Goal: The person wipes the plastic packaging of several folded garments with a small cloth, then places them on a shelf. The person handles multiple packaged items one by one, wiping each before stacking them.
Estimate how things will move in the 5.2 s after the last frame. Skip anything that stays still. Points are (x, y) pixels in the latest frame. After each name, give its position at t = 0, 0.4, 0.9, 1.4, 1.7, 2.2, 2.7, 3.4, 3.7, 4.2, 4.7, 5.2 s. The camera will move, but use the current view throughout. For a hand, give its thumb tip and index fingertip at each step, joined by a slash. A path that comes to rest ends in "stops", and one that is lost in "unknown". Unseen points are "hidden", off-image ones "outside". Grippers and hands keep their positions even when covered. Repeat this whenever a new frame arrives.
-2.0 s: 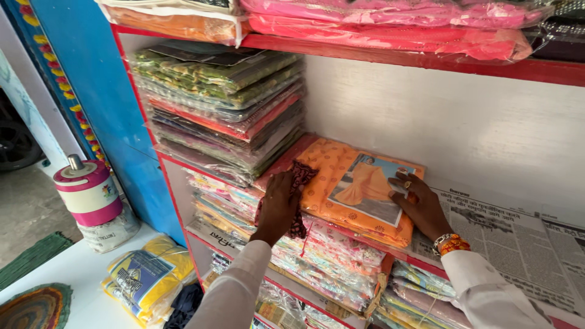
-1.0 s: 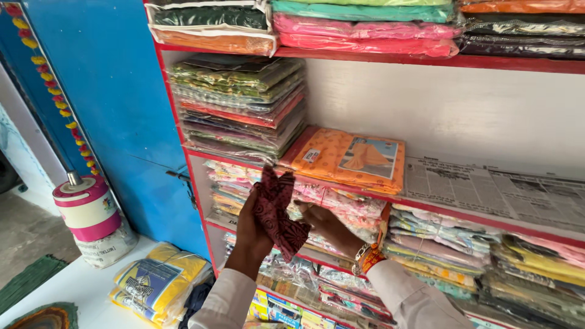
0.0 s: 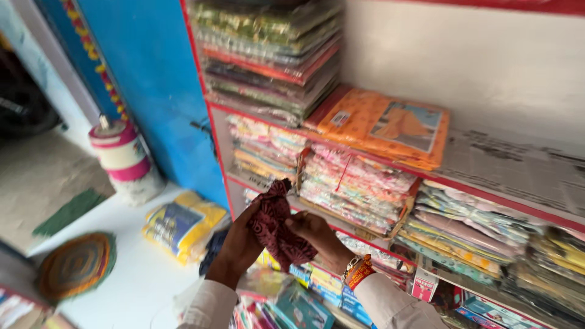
maroon patterned wiping cloth: (278, 226) (281, 251) (240, 290) (221, 328) outside outside outside outside outside (231, 283) (248, 275) (262, 278)
left hand: (256, 202)/(273, 196) (262, 236)/(267, 229) (209, 280)/(226, 270) (192, 321)/(207, 312) outside/(214, 323) outside/(214, 321) outside outside/(208, 323) (178, 328)/(188, 314) (216, 275)/(211, 256) (216, 260)/(234, 247) (250, 264)/(251, 251)
right hand: (288, 221)/(287, 226) (294, 246)/(292, 243) (270, 297)/(271, 291) outside/(245, 324) outside/(237, 327) outside/(211, 326) outside (225, 321)/(220, 318) (231, 314)/(234, 302) (247, 284)/(254, 260) (275, 276)/(277, 253) (280, 276)/(276, 257)

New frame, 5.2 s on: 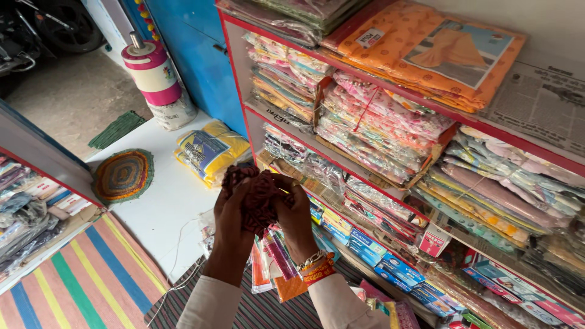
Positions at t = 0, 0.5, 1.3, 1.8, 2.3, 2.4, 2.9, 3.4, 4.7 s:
maroon patterned wiping cloth: (254, 196) (252, 183) (219, 167) (221, 165) (258, 194) (264, 199) (279, 228) (280, 245) (260, 246)
left hand: (242, 181)/(245, 170) (225, 162)/(242, 153) (201, 150)/(215, 142) (213, 163)/(221, 153) (248, 180)/(252, 176) (255, 187)/(259, 183) (267, 226)/(270, 220) (270, 245)/(271, 237) (250, 230)/(259, 229)
right hand: (272, 197)/(271, 179) (275, 195)/(277, 184) (240, 182)/(243, 177) (225, 175)/(237, 164) (264, 210)/(273, 199) (272, 215)/(281, 204) (290, 242)/(295, 235) (291, 256)/(294, 249) (277, 297)/(280, 289)

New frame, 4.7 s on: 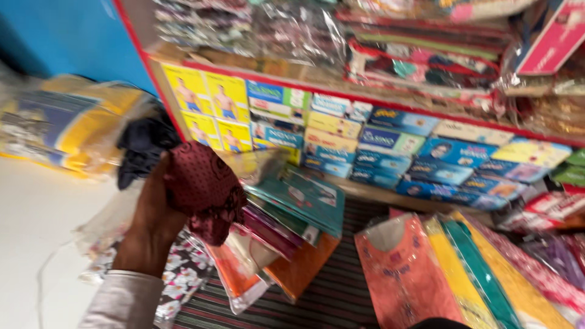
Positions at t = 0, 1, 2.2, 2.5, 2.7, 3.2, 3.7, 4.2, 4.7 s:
maroon patterned wiping cloth: (205, 190) (239, 198) (292, 247) (290, 253) (275, 273) (259, 284) (228, 255) (176, 240) (210, 229)
orange garment packet with white edges: (236, 274) (236, 274) (236, 274) (236, 274) (224, 245) (225, 237) (204, 199) (250, 143) (268, 180)
bunch of teal and pink garment packets: (288, 203) (291, 209) (283, 176) (279, 184) (285, 194) (285, 191) (285, 202) (345, 270) (345, 270)
left hand: (165, 156)/(191, 154) (218, 169)/(218, 168) (290, 207)/(288, 202) (282, 222)/(283, 220) (236, 258)/(231, 261) (247, 251)/(243, 253) (222, 209)/(214, 212) (177, 182)/(185, 173) (205, 168)/(207, 158)
right hand: (296, 266)/(289, 248) (289, 195)/(294, 202) (266, 213)/(261, 209) (276, 222)/(270, 209) (272, 223)/(265, 210) (266, 226)/(259, 212) (261, 209)/(256, 194) (327, 175)/(313, 163) (317, 185)/(309, 168)

